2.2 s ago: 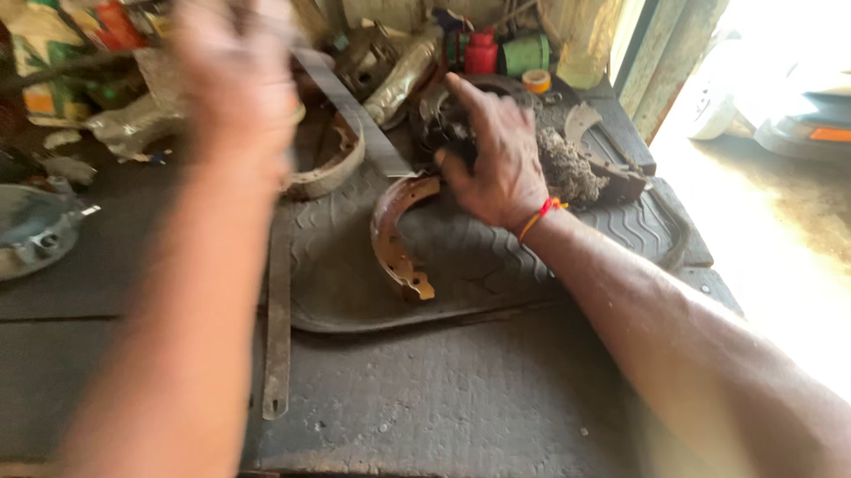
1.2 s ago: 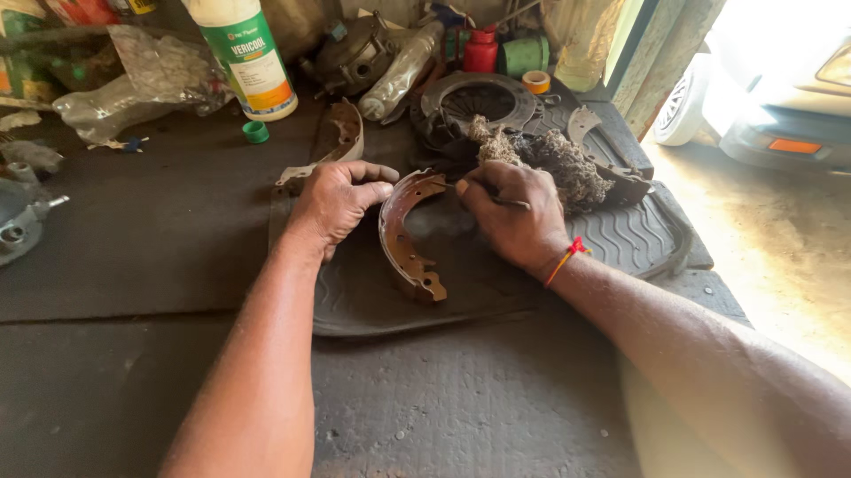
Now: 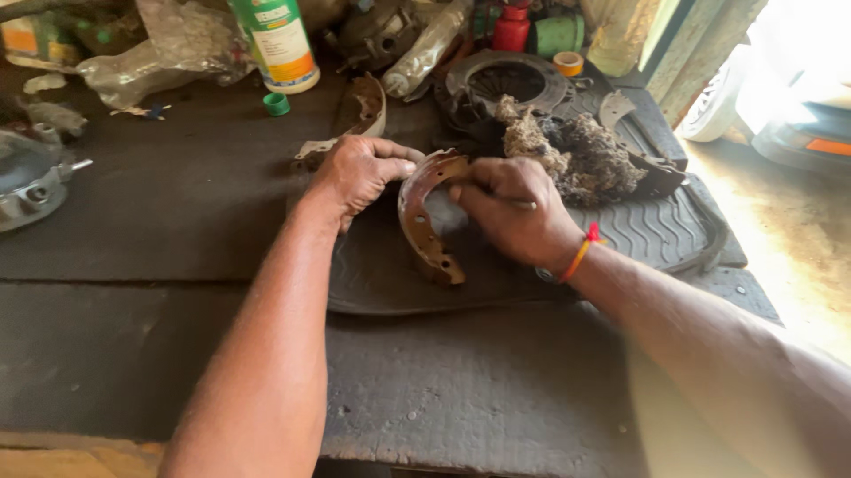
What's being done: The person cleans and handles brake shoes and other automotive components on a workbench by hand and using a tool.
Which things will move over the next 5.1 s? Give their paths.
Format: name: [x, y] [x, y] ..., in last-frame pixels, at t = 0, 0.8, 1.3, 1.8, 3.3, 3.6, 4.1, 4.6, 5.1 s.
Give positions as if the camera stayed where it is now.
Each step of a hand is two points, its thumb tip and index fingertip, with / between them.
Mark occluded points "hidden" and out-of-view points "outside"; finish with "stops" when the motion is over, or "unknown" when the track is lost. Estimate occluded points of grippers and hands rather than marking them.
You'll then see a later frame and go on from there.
thin metal scraping tool: [489, 198] [477, 201] [478, 205] [486, 206] [490, 181] [495, 169] [493, 164] [487, 168] [479, 172]
right hand: [454, 195]/[455, 187] [453, 203]/[448, 207] [452, 214]/[452, 221] [460, 211]/[460, 226] [469, 172]/[454, 164] [471, 168]/[457, 163] [469, 169]/[457, 165] [470, 168]/[460, 164] [455, 165]/[439, 160]

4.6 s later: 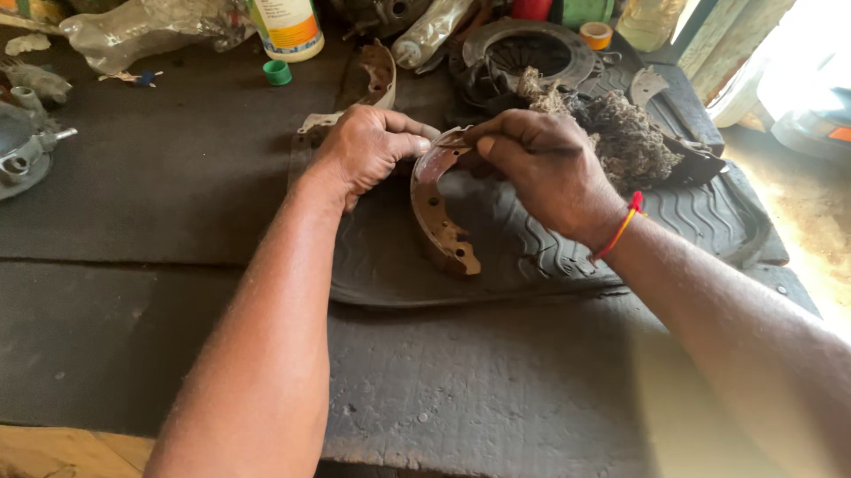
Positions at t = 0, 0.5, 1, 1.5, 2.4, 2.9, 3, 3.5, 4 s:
thin metal scraping tool: [508, 149] [501, 153] [519, 150] [529, 140] [534, 129] [356, 28] [321, 8] [325, 64] [328, 109]
dirty cotton waste rag: [612, 133] [612, 133] [612, 133] [612, 133] [612, 133] [554, 120] [564, 125] [553, 107] [562, 136]
left hand: [426, 149]/[434, 140] [431, 148]/[438, 141] [428, 151]/[435, 140] [429, 151]/[435, 141] [429, 138]/[437, 122] [358, 58]/[353, 55] [298, 55]/[294, 61] [350, 66]/[347, 61] [433, 106]/[422, 142]
right hand: [491, 148]/[479, 143] [475, 143]/[457, 138] [489, 141]/[475, 141] [488, 133]/[472, 138] [508, 112]/[490, 113] [540, 96]/[538, 72] [587, 73]/[583, 56] [557, 115]/[566, 95] [486, 199]/[436, 170]

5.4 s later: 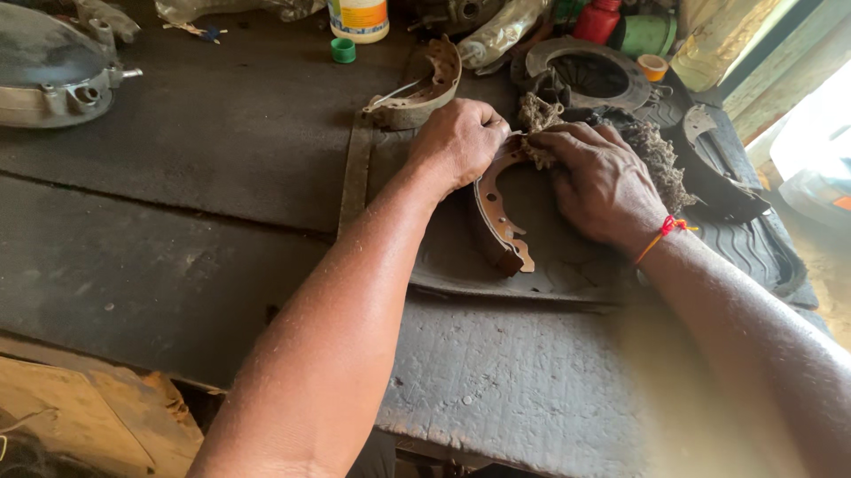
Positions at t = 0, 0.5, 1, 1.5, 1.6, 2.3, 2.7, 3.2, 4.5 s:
rusty curved brake shoe: [488, 202] [489, 204] [487, 205] [494, 204] [495, 204] [496, 201] [486, 207] [491, 193] [505, 169]
dirty cotton waste rag: [638, 153] [638, 155] [639, 157] [602, 124] [598, 119] [607, 128] [628, 170] [623, 173] [623, 160]
right hand: [558, 177]/[536, 138] [559, 177]/[540, 137] [555, 176]/[536, 140] [614, 142]/[614, 95] [596, 145]/[591, 106] [606, 134]/[600, 121] [522, 219]/[499, 203] [546, 250]/[526, 243] [650, 154]/[637, 142]

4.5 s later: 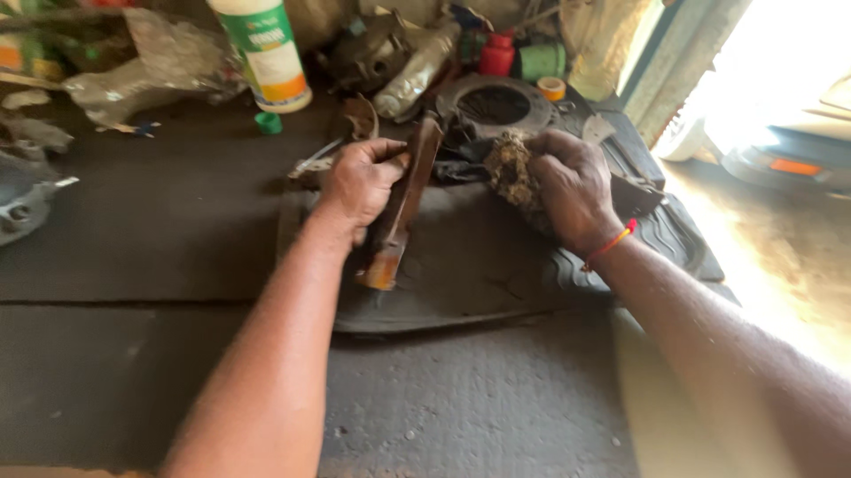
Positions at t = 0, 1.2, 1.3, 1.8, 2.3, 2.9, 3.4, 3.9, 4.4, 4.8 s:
rusty curved brake shoe: [406, 202] [433, 232] [436, 201] [420, 181] [408, 174] [419, 249] [432, 235] [389, 211] [447, 212] [439, 184]
dirty cotton waste rag: [516, 173] [523, 182] [510, 189] [482, 192] [497, 198] [483, 154] [508, 186] [533, 192] [533, 192] [520, 207]
left hand: [407, 161]/[414, 156] [439, 166]/[437, 170] [439, 164]/[438, 166] [407, 118]/[401, 112] [388, 111]/[392, 111] [446, 173]/[445, 173] [449, 172]/[451, 172] [404, 133]/[411, 149] [448, 132]/[483, 160] [395, 102]/[474, 164]
right hand: [537, 164]/[526, 154] [455, 231]/[435, 222] [457, 246]/[436, 238] [500, 191]/[486, 177] [454, 298]/[438, 291] [487, 193]/[474, 169] [518, 159]/[512, 144] [572, 130]/[567, 127] [556, 136]/[550, 133] [449, 252]/[425, 242]

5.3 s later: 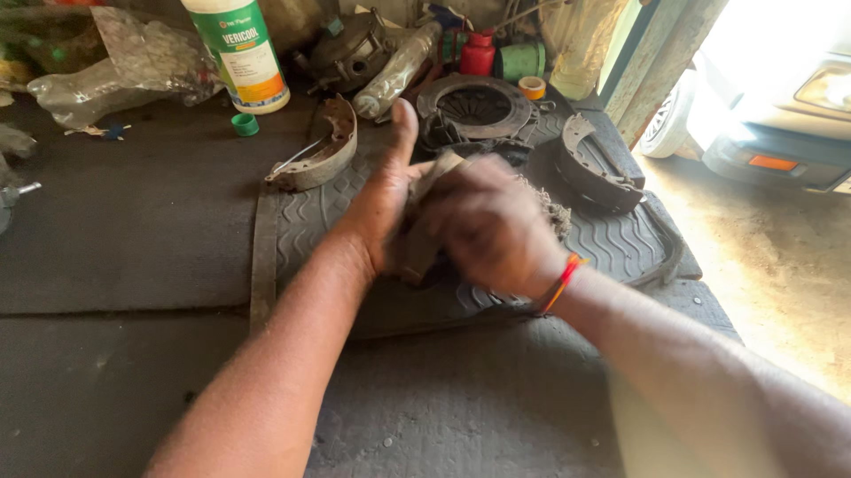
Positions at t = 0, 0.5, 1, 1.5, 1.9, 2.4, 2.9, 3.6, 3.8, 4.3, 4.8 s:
rusty curved brake shoe: [422, 212] [461, 204] [440, 203] [443, 210] [356, 218] [366, 216] [449, 202] [396, 193] stops
dirty cotton waste rag: [539, 210] [542, 179] [526, 190] [514, 189] [542, 176] stops
long flat metal blade: [262, 285] [262, 285] [262, 285] [262, 285] [262, 285] [246, 297] [348, 290] [492, 280] [488, 292] [482, 298] [474, 304]
left hand: [392, 106]/[480, 157] [410, 113]/[497, 175] [440, 180]/[456, 191] [449, 205]/[448, 196] [481, 213]/[478, 178] [502, 240]/[474, 203] [446, 180]/[428, 180] [402, 228]/[386, 198] [399, 226]/[386, 200] stops
right hand: [445, 224]/[425, 217] [553, 138]/[548, 131] [540, 150]/[537, 139] [520, 141]/[524, 128] [331, 184]/[329, 163] [221, 236]/[243, 182] outside [449, 221]/[444, 174] [427, 229]/[418, 176] [436, 228]/[426, 170] [429, 225]/[418, 166]

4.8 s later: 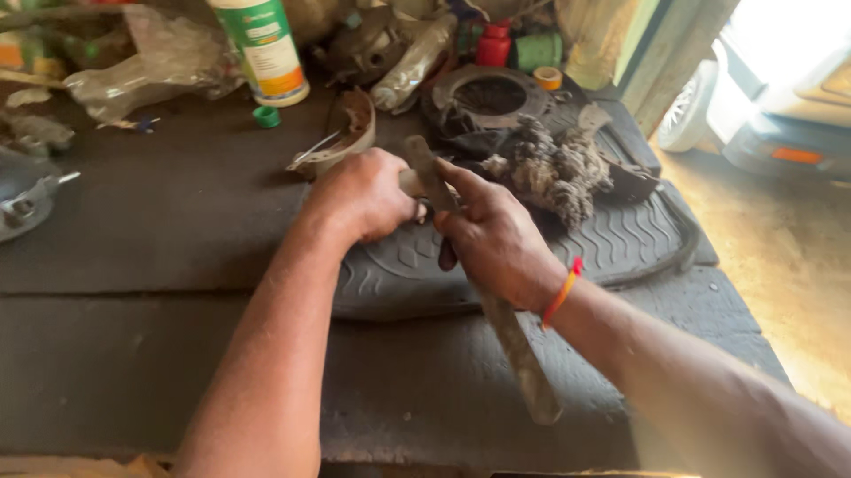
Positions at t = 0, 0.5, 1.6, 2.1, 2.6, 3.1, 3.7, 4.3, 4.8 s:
rusty curved brake shoe: [411, 182] [421, 174] [407, 188] [411, 185] [401, 183] [398, 188] [397, 183] stops
long flat metal blade: [487, 285] [484, 264] [467, 293] [477, 261] [471, 258] [472, 293] [476, 279] [511, 260] [509, 257]
left hand: [415, 215]/[406, 195] [433, 208]/[411, 190] [408, 208]/[384, 197] [405, 206]/[384, 202] [411, 203]/[385, 202] [408, 202]/[386, 198] [407, 204]/[380, 198] [392, 211]/[366, 204] [391, 211]/[367, 200]
right hand: [443, 212]/[432, 157] [442, 203]/[434, 149] [431, 202]/[423, 139] [437, 203]/[429, 149] [427, 200]/[422, 143] [439, 217]/[431, 165] [441, 212]/[429, 161] [474, 207]/[463, 178] [460, 203]/[450, 163]

